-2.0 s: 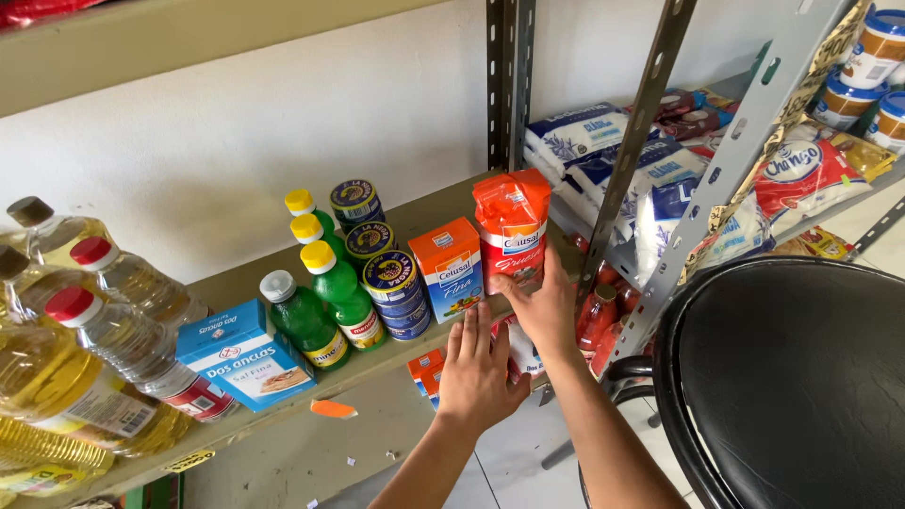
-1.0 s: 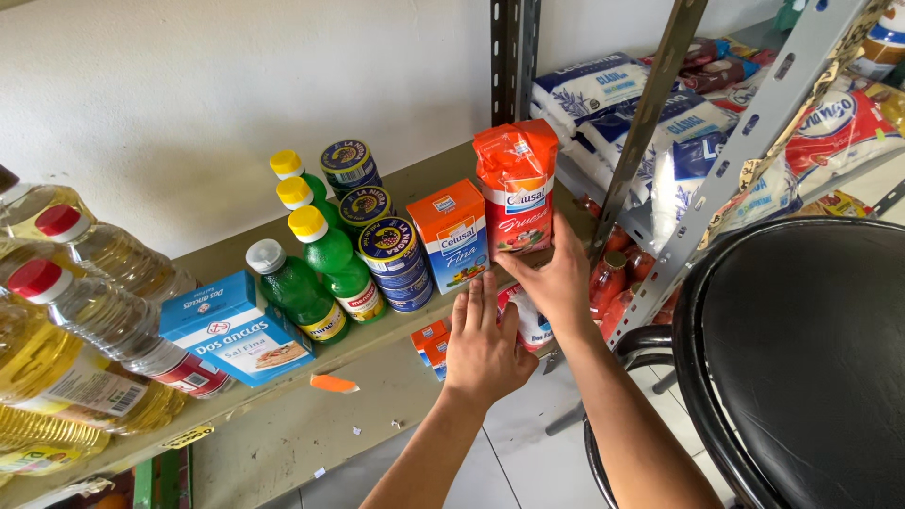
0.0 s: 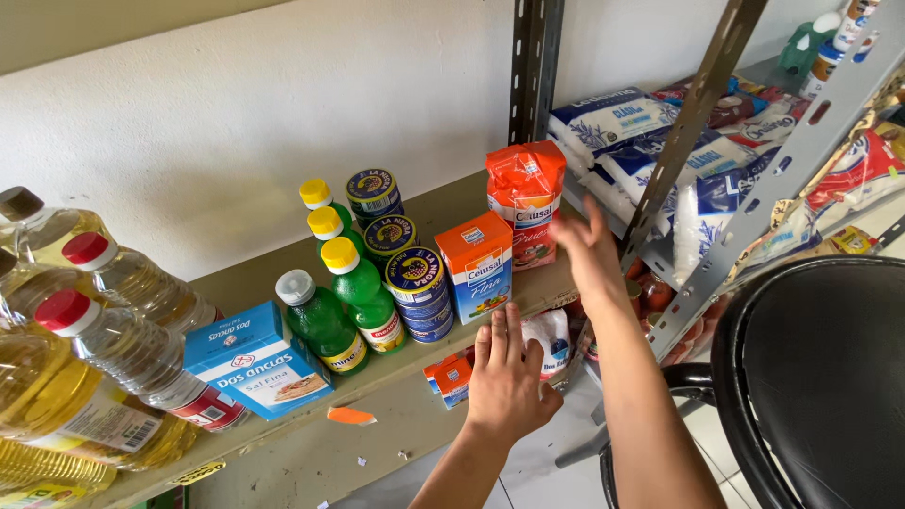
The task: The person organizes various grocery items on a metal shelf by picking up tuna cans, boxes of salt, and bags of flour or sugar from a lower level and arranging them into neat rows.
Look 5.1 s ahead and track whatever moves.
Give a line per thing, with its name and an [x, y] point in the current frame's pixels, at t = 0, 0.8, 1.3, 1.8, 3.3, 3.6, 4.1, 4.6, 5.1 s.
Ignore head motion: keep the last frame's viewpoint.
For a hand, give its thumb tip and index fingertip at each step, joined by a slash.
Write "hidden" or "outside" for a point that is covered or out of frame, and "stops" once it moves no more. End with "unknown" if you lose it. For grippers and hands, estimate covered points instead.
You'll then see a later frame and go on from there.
orange Celusal coarse salt bag: [526, 202] [501, 185] [499, 178] [495, 181] [495, 181] [495, 181] [495, 181] [478, 169] [459, 161]
orange Celusal coarse salt bag: hidden hidden hidden [505, 397] [596, 348] [586, 262] [548, 231] [520, 220] [493, 196]
left hand: [544, 389]/[528, 350] [545, 391]/[527, 358] [543, 391]/[530, 355] [505, 446]/[499, 401] [587, 449]/[538, 360] [595, 364]/[540, 277] [581, 291]/[556, 205] [474, 166]/[487, 147] [450, 147]/[462, 131]
right hand: [553, 224]/[587, 196] [519, 208]/[519, 173] [526, 203]/[534, 171] [548, 389]/[547, 373] [560, 403]/[630, 345] [561, 315]/[621, 255] [528, 290]/[600, 229] [516, 280]/[570, 222] [494, 250]/[536, 196]

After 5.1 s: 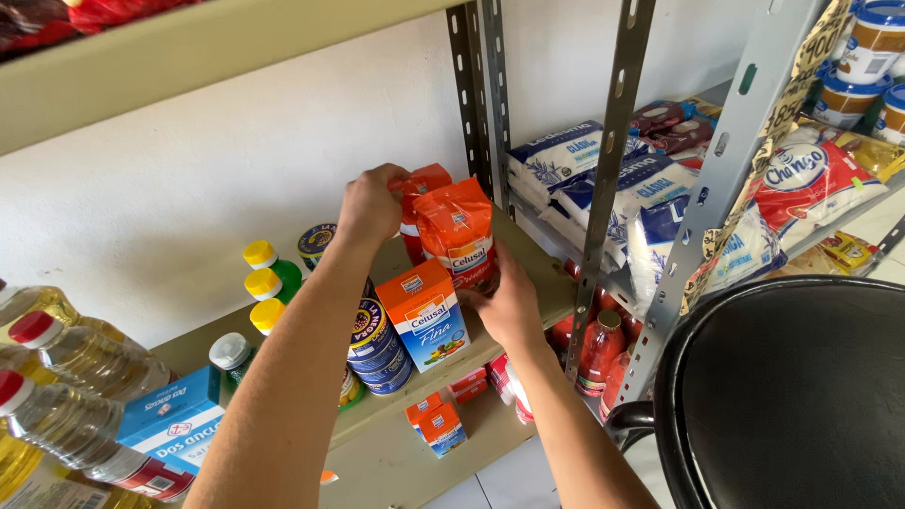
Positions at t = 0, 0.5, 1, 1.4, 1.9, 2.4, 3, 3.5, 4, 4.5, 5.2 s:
orange Celusal coarse salt bag: [460, 236] [458, 232] [475, 226] stops
orange and blue Celusal fine salt box: [424, 314] [424, 314] [424, 314] [424, 314] [424, 314] [424, 314] [424, 314] [424, 271] [412, 256] [404, 246] hidden
orange and blue Celusal fine salt box: [443, 430] [443, 430] [443, 430] [443, 430] [448, 433] [464, 478] [461, 435] [426, 354] [413, 330] [407, 311] [393, 334]
left hand: [400, 195]/[412, 179] [385, 206]/[398, 165] outside [444, 460]/[435, 422] [437, 438]/[431, 411] [462, 479]/[449, 459] [401, 370]/[409, 328] [393, 296]/[406, 287] [387, 273]/[406, 266] [373, 267]/[398, 264] [443, 402]/[435, 407]
right hand: [449, 293]/[487, 236] [453, 297]/[488, 237] [512, 481]/[522, 445] [485, 436]/[503, 412] [435, 454]/[453, 411] [450, 505]/[479, 455] [432, 458]/[519, 388] [410, 384]/[470, 309] [410, 357]/[457, 290] [404, 339]/[445, 290] [475, 385]/[474, 354]

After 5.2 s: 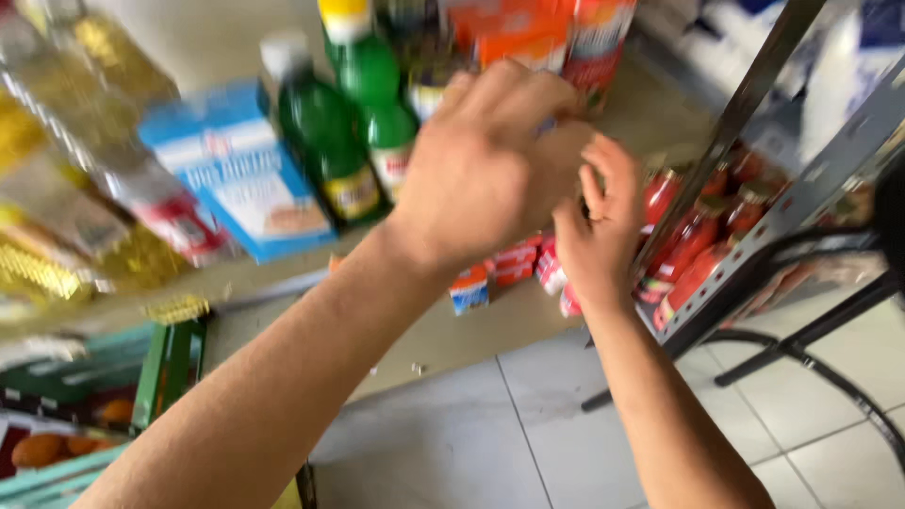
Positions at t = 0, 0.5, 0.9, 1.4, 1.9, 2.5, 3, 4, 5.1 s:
orange and blue Celusal fine salt box: [520, 49] [520, 49] [520, 49] [520, 49] [520, 49] [520, 49] [533, 20] [500, 31] [508, 26]
orange and blue Celusal fine salt box: [470, 288] [470, 288] [470, 288] [472, 295] [503, 381] [574, 200] [540, 101] [518, 89] [514, 78]
left hand: [577, 146]/[563, 152] [455, 395]/[458, 350] [467, 339]/[462, 291] [474, 323]/[463, 279] [504, 428]/[497, 375] [518, 206]/[509, 106] outside [539, 75]/[475, 16] [528, 80]/[476, 13]
right hand: [573, 201]/[587, 152] [508, 403]/[530, 376] [473, 332]/[495, 302] [473, 318]/[487, 286] [502, 416]/[515, 377] [515, 243]/[578, 194] [483, 133]/[576, 67] outside outside

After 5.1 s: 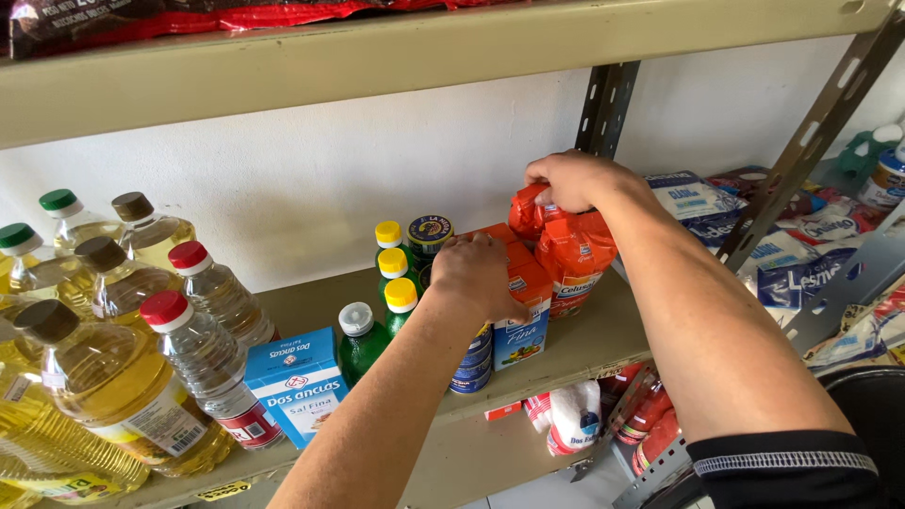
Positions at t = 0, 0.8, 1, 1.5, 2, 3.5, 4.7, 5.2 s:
orange and blue Celusal fine salt box: [495, 238] [500, 240] [502, 237] [501, 235] [488, 239] [479, 228] hidden hidden
orange and blue Celusal fine salt box: [522, 314] [517, 318] [521, 312] [522, 311] [526, 310] [512, 293] hidden hidden
left hand: [533, 319]/[492, 254] [529, 317]/[491, 257] [532, 314]/[493, 258] [537, 312]/[498, 247] [501, 343]/[504, 248] [494, 321]/[489, 238] [555, 484]/[533, 446] [585, 464]/[556, 431]
right hand: [539, 202]/[531, 191] [589, 287]/[606, 256] [595, 269]/[605, 239] [547, 273]/[592, 232] [546, 272]/[605, 226] [550, 281]/[612, 231] [542, 461]/[584, 439] [549, 457]/[586, 443]

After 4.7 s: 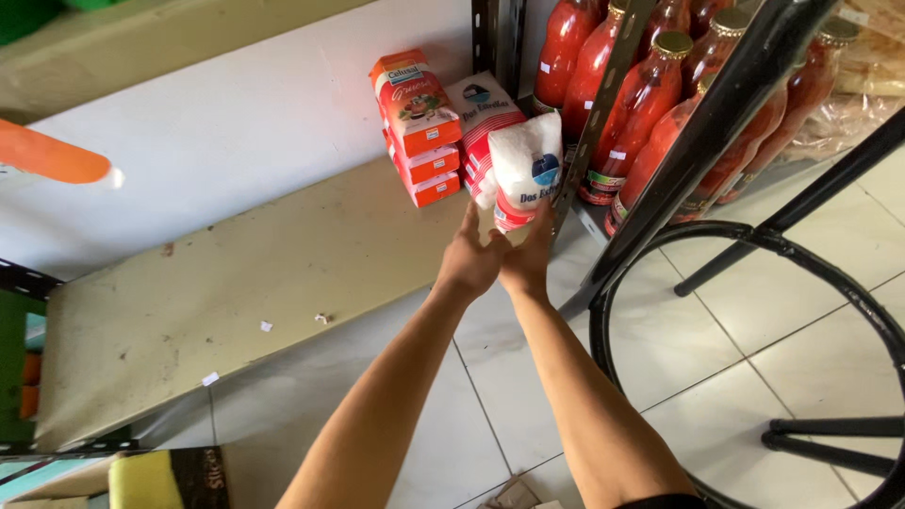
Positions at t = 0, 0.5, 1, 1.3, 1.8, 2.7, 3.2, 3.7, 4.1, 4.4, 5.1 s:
white and red Dos Estrellas salt bag: [526, 170] [527, 166] [522, 234] [519, 284] outside outside outside outside outside outside outside
left hand: [502, 234]/[473, 201] [546, 212]/[509, 187] [505, 270]/[506, 273] [475, 290]/[484, 295] outside outside outside outside outside outside outside
right hand: [490, 227]/[546, 187] [501, 223]/[550, 197] [520, 298]/[529, 283] [491, 357]/[603, 287] outside outside outside outside outside outside outside

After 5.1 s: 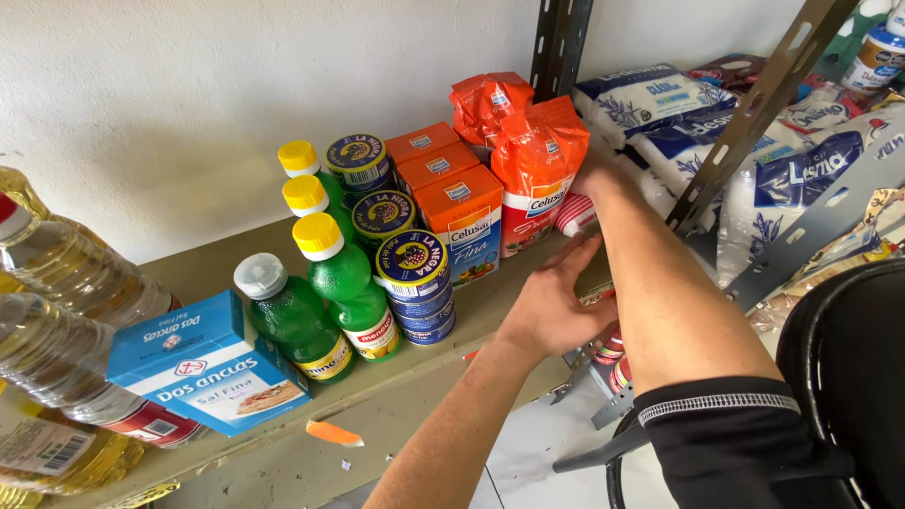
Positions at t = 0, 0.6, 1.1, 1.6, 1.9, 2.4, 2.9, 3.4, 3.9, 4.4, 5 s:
white and red Dos Estrellas salt bag: [533, 340] [533, 340] [533, 340] [533, 340] [533, 340] [520, 334] [526, 385] [534, 488] outside [664, 327] [615, 136]
left hand: [624, 304]/[599, 236] [599, 289]/[588, 235] [600, 290]/[602, 260] [493, 442]/[495, 411] [498, 442]/[485, 405] [514, 437]/[494, 406] [490, 408]/[494, 396] [519, 469]/[509, 420] outside/[515, 445] [608, 361]/[558, 307] [595, 352]/[587, 279]
right hand: [543, 147]/[559, 155] [560, 139]/[572, 153] [613, 126]/[592, 137] [542, 408]/[543, 400] [522, 373]/[551, 354] [506, 348]/[542, 304] [526, 382]/[556, 356] [569, 458]/[539, 451] [578, 506]/[583, 460] [630, 258]/[708, 207] [593, 98]/[616, 59]

